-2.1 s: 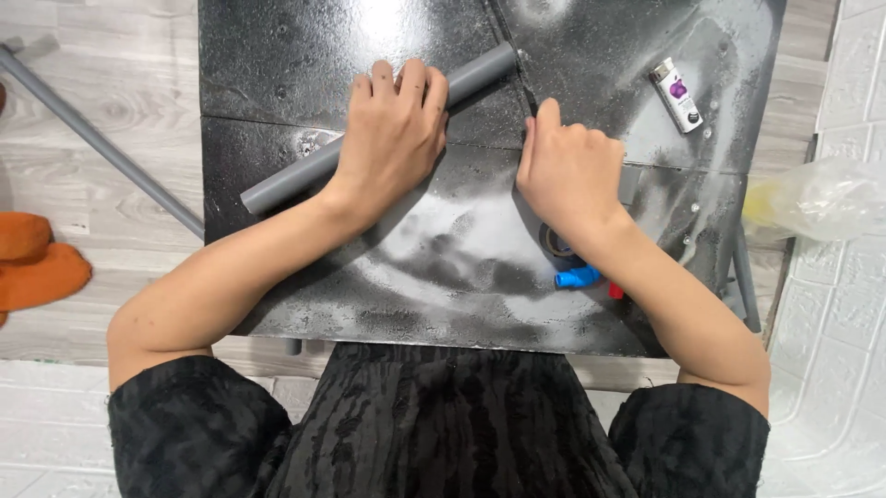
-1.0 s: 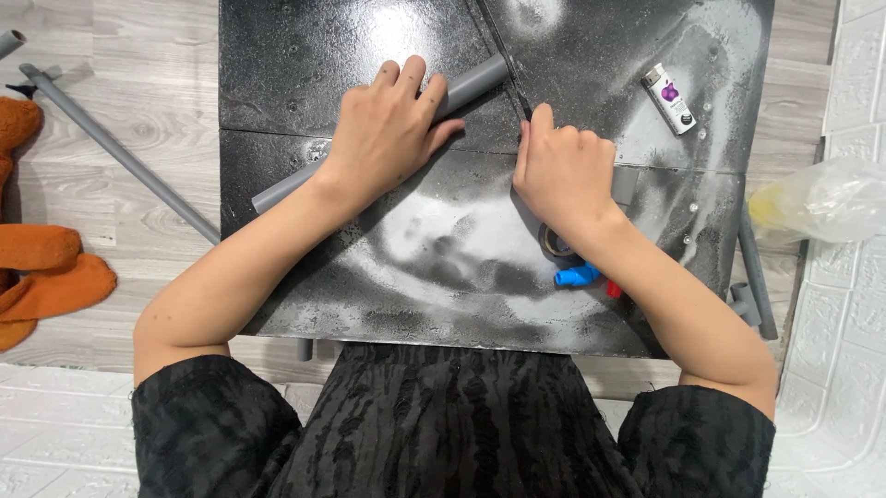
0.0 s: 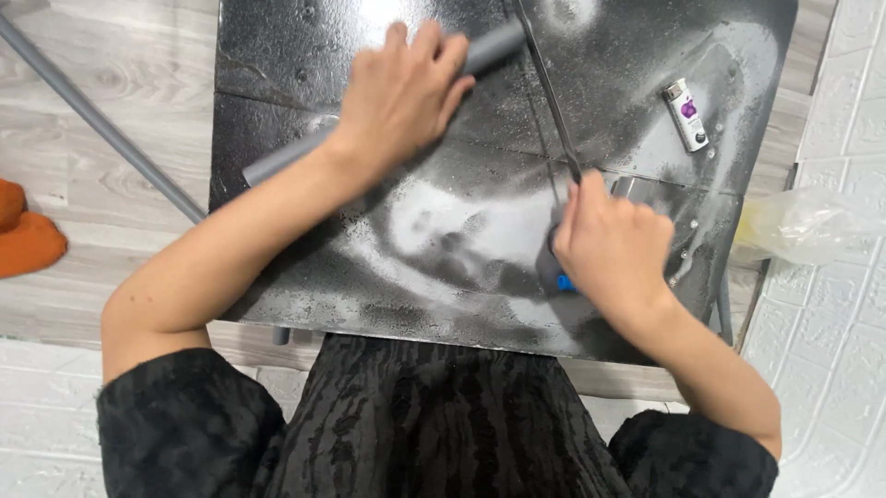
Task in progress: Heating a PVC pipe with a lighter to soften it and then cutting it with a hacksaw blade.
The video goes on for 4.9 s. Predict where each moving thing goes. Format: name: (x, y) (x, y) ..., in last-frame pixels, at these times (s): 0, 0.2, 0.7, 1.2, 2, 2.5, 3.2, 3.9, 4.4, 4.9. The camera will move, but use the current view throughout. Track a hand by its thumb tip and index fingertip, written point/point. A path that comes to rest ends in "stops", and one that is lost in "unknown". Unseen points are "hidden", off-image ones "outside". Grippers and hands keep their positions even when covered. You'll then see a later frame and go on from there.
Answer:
hacksaw: (548, 90) (550, 107) (547, 86) (542, 80) (528, 39) (525, 38) (537, 72) (541, 77) stops
left hand: (473, 80)/(448, 52) (459, 69)/(431, 42) (469, 75)/(436, 57) stops
right hand: (577, 191)/(591, 210) (589, 217)/(605, 236) (586, 191)/(602, 204) (583, 193)/(590, 186) (542, 100)/(558, 107) (546, 104)/(562, 111) (572, 178)/(578, 168) (571, 172)/(587, 165) (569, 175)/(590, 179) (571, 174)/(591, 178)

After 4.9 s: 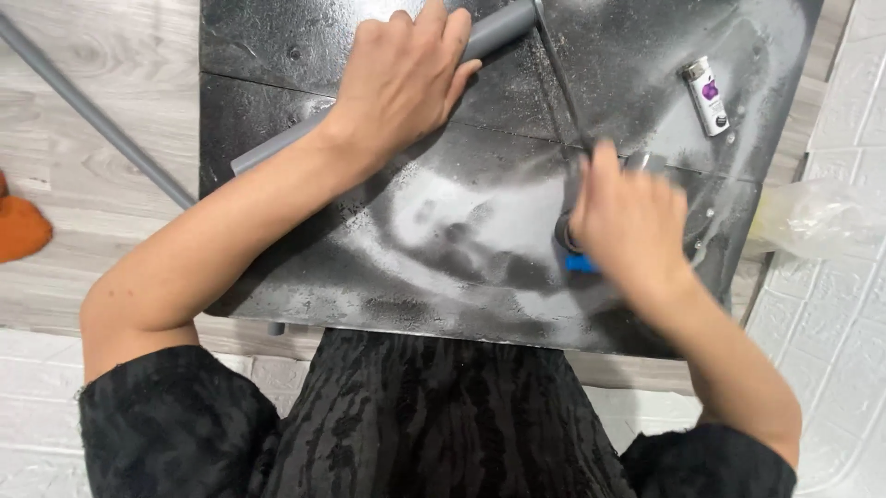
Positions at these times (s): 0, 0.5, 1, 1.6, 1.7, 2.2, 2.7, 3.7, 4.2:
gray PVC pipe: (385, 89) (380, 89) (392, 106) (383, 100) (378, 95) (369, 87) (372, 89) (376, 98) (375, 96)
hacksaw: (556, 65) (551, 76) (539, 25) (533, 16) (540, 37) (525, 1) (526, 6) (529, 16) (535, 27)
left hand: (478, 60)/(443, 43) (475, 53)/(436, 37) (489, 95)/(450, 59) (483, 70)/(444, 47) (478, 63)/(439, 46) (470, 45)/(426, 35) (478, 49)/(428, 40) (478, 57)/(431, 49) (479, 58)/(429, 51)
right hand: (583, 164)/(603, 170) (576, 178)/(596, 194) (554, 96)/(572, 112) (555, 95)/(572, 106) (571, 127)/(586, 146) (543, 56)/(566, 77) (546, 66)/(567, 88) (553, 82)/(574, 98) (554, 89)/(575, 107)

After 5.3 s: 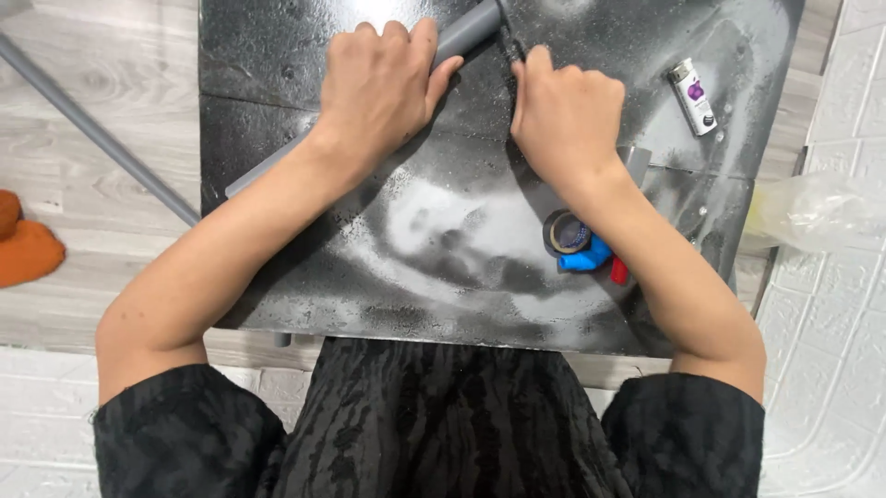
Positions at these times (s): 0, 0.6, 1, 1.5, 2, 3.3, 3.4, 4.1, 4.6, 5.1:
gray PVC pipe: (364, 104) (359, 101) (362, 100) (359, 97) (368, 106) (341, 100) stops
hacksaw: (508, 22) (509, 31) (517, 38) (523, 50) (522, 53) (521, 63) (512, 48) (516, 47) (517, 73) (523, 83)
left hand: (459, 58)/(409, 58) (458, 62)/(409, 55) (457, 57)/(411, 50) (455, 53)/(407, 49) (464, 67)/(418, 58) (446, 51)/(405, 40) (446, 53)/(408, 41) (449, 55)/(409, 42) (448, 53)/(405, 47) (448, 53)/(410, 36)
right hand: (522, 65)/(545, 89) (525, 80)/(548, 99) (542, 93)/(556, 112) (553, 118)/(571, 136) (540, 120)/(562, 145) (562, 154)/(585, 176) (546, 123)/(568, 147) (547, 111)/(566, 130) (549, 157)/(572, 171) (557, 161)/(581, 188)

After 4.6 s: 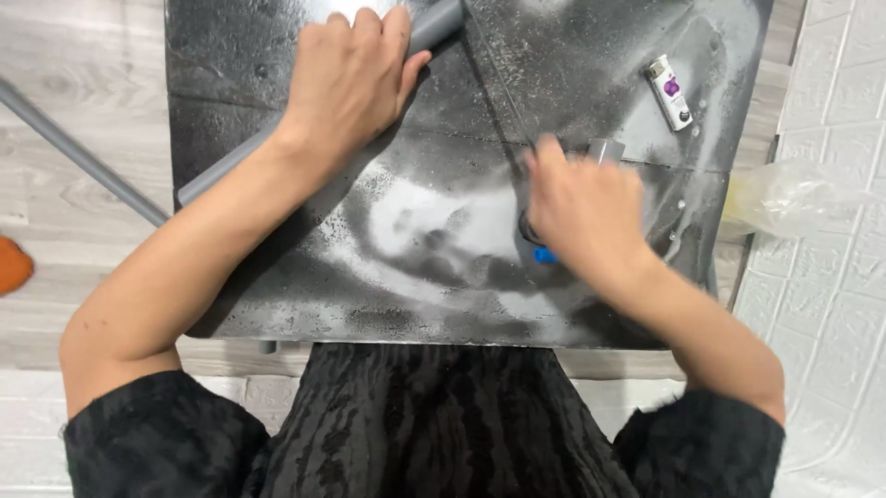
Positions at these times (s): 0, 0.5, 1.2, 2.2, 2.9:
hacksaw: (497, 72) (503, 82) (473, 23) (510, 81) (572, 31)
right hand: (531, 155)/(555, 168) (540, 159)/(564, 185) (488, 60)/(511, 78) (553, 165)/(579, 188) (600, 114)/(614, 145)

